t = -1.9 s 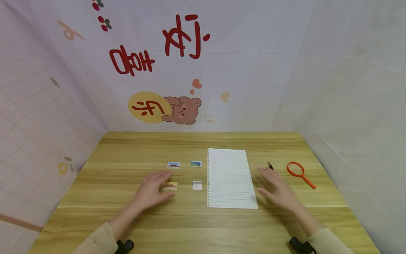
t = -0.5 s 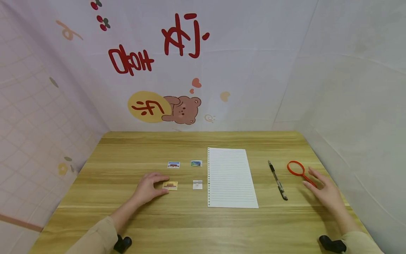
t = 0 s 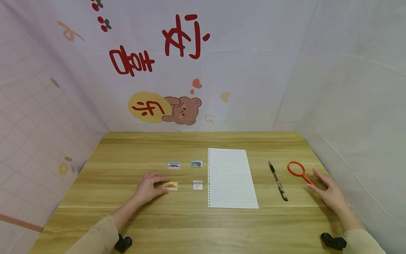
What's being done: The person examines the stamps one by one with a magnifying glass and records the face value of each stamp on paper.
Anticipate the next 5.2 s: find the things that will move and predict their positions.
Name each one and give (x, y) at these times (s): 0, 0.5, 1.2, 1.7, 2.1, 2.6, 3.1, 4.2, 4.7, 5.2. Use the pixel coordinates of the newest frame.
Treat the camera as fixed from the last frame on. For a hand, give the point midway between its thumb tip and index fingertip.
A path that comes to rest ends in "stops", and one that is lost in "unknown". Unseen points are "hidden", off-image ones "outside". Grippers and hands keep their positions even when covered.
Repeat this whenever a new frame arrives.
orange magnifying glass: (301, 174) (301, 174) (301, 174) (302, 174) (302, 176) (305, 176) (300, 170) (240, 169) (213, 173) (196, 179)
right hand: (314, 178) (314, 178) (311, 178) (309, 178) (309, 179) (313, 179) (308, 175) (246, 171) (219, 176) (201, 180)

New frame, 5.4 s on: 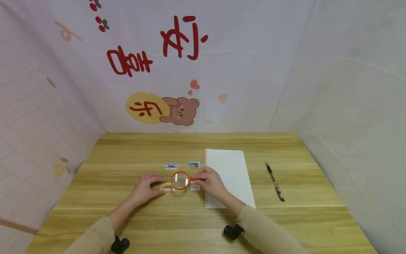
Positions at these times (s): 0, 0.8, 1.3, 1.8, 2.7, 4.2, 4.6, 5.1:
orange magnifying glass: (188, 180) (176, 184) (174, 185) (175, 185) (178, 185) (193, 178) (225, 170) (269, 166)
right hand: (193, 181) (180, 184) (178, 186) (179, 186) (182, 185) (198, 180) (231, 173) (276, 170)

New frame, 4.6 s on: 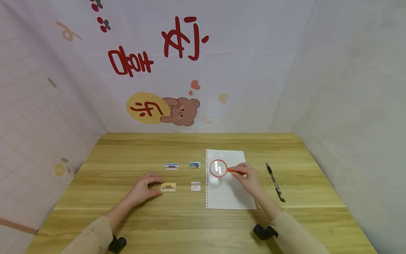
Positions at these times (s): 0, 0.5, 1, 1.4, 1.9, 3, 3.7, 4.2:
orange magnifying glass: (226, 170) (270, 166) (292, 169) (299, 173) (302, 176) stops
right hand: (232, 173) (277, 170) (299, 174) (307, 177) (309, 180) (307, 180) (298, 172) (275, 175)

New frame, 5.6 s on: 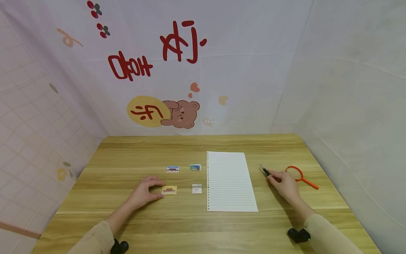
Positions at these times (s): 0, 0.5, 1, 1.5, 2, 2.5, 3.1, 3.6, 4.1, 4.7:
black pen: (273, 179) (269, 181) (262, 182) (263, 178) (271, 172) (265, 171) (257, 168) (251, 167) (243, 166) (239, 165)
left hand: (164, 192) (164, 192) (164, 192) (164, 192) (166, 188) (203, 194) (223, 202) (225, 206) (228, 208) (228, 208)
right hand: (269, 175) (263, 173) (259, 169) (258, 168) (257, 167) (250, 167) (242, 166) (236, 165) (229, 167) (227, 167)

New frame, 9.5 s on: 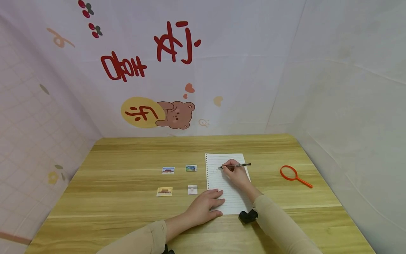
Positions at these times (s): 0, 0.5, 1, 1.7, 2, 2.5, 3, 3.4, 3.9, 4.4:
black pen: (235, 166) (237, 166) (236, 165) (238, 167) (238, 166) (236, 165) (240, 165) stops
right hand: (223, 168) (226, 168) (225, 168) (227, 171) (227, 169) (225, 167) (229, 167) stops

